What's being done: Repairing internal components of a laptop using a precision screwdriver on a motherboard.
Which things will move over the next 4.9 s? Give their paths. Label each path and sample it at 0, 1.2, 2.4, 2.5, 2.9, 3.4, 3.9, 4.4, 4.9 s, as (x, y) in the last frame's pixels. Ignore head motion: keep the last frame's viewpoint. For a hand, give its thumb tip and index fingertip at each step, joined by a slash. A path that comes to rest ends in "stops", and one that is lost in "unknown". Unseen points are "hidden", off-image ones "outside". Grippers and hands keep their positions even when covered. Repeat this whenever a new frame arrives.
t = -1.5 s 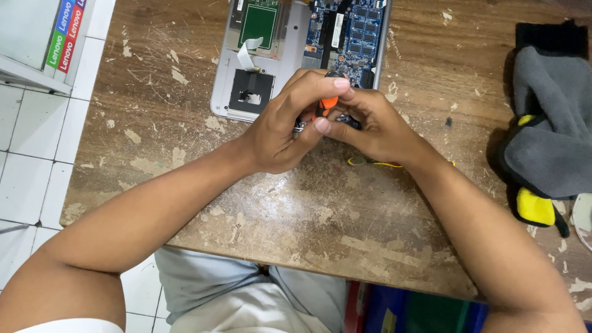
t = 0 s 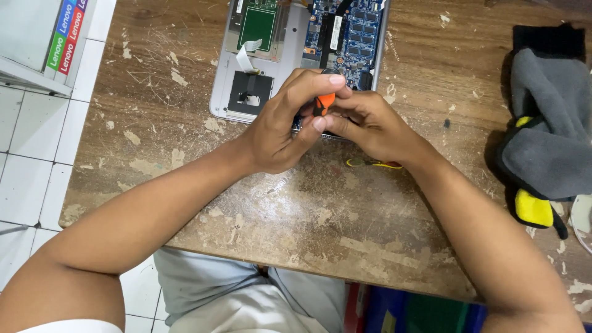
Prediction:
right hand: (320, 125)/(304, 111) (314, 124)/(310, 101) (315, 123)/(311, 99) (318, 122)/(308, 114) (315, 122)/(311, 106) (316, 121)/(312, 102) (315, 124)/(309, 110) (317, 122)/(306, 116) (322, 121)/(303, 116)

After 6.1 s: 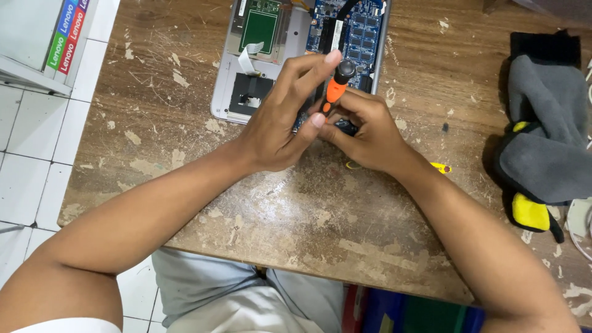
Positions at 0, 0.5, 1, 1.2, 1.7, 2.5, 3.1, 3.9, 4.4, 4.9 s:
orange and black precision screwdriver: (334, 93) (360, 72) (368, 67) (367, 69) (369, 69) (377, 74) (380, 74) (372, 75) stops
opened silver laptop with exposed motherboard: (304, 54) (304, 54) (300, 53) (300, 54) (302, 69) stops
left hand: (318, 112)/(331, 59) (304, 107)/(315, 107) (302, 119)/(304, 118) (301, 119)/(301, 119) (313, 144)/(306, 146) (317, 128)/(314, 119) (326, 125)/(319, 128) (284, 101)/(272, 114) (269, 75)/(260, 79) (273, 51)/(265, 10)
right hand: (314, 124)/(314, 113) (333, 106)/(338, 89) (339, 101)/(347, 87) (338, 102)/(347, 86) (339, 103)/(348, 87) (336, 104)/(350, 90) (337, 101)/(352, 88) (332, 104)/(348, 93) (335, 105)/(351, 95) (337, 107)/(352, 96)

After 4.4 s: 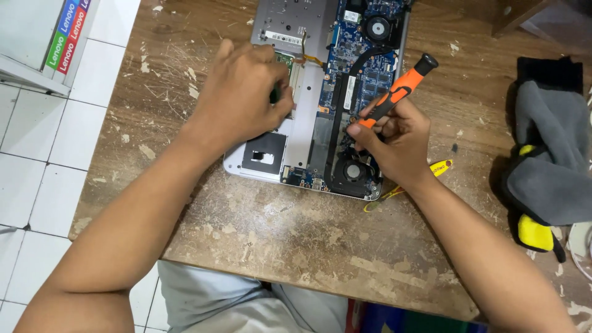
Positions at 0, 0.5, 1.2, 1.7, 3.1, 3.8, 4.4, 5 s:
orange and black precision screwdriver: (390, 100) (390, 100) (388, 101) (401, 100) (397, 107) (397, 109) (376, 114) (372, 115)
left hand: (286, 93)/(277, 98) (292, 71)/(286, 32) (331, 170)/(324, 146) (319, 201)/(341, 151) (313, 201)/(330, 148) (308, 147)/(326, 148) (318, 159)/(334, 138) (315, 167)/(321, 143)
right hand: (351, 126)/(367, 116) (352, 127)/(367, 117) (350, 130)/(365, 118) (358, 124)/(374, 116) (357, 129)/(370, 121) (360, 126)/(368, 126) (343, 132)/(352, 121) (340, 134)/(350, 121)

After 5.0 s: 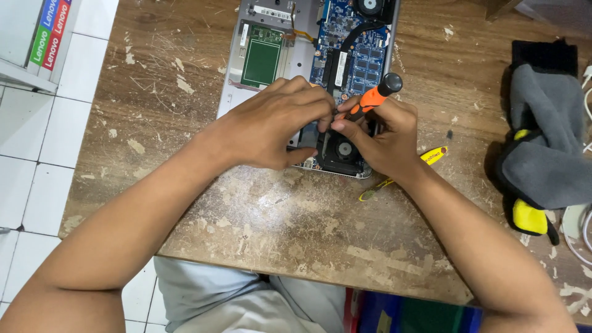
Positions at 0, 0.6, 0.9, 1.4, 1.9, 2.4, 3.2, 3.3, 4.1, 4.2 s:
orange and black precision screwdriver: (366, 103) (366, 109) (365, 108) (363, 110) (362, 110) (354, 114) (351, 115) stops
left hand: (310, 157)/(315, 133) (306, 172)/(321, 137) (310, 161)/(319, 133) (309, 154)/(320, 132) (309, 157)/(320, 131) (311, 154)/(323, 129) (328, 142)/(359, 88) (325, 141)/(360, 86) (320, 142)/(358, 100) (319, 142)/(357, 101)
right hand: (335, 123)/(344, 109) (334, 131)/(342, 118) (332, 132)/(341, 118) (331, 134)/(339, 119) (330, 135)/(338, 119) (325, 140)/(332, 127) (326, 143)/(328, 130) (327, 144)/(329, 131) (328, 135)/(343, 119) (331, 134)/(349, 116)

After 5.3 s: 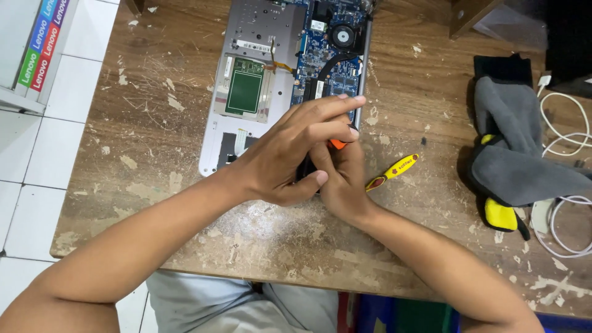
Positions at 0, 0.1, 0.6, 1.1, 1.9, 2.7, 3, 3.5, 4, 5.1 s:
orange and black precision screwdriver: (338, 142) (338, 139) (334, 140) (340, 134) (324, 141) (326, 134) (325, 141) (325, 135) stops
left hand: (329, 171)/(353, 134) (328, 169)/(352, 132) (322, 167)/(345, 132) (323, 158)/(355, 126) (301, 151)/(339, 133) (298, 142)/(340, 124) (302, 151)/(341, 131) (306, 149)/(338, 125) (310, 151)/(337, 126) (312, 152)/(338, 124)
right hand: (319, 136)/(313, 137) (321, 132)/(311, 138) (313, 119)/(322, 154) (315, 132)/(321, 148) (320, 149)/(319, 144) (315, 144)/(326, 138) (313, 155)/(323, 135) (316, 149)/(313, 135) stops

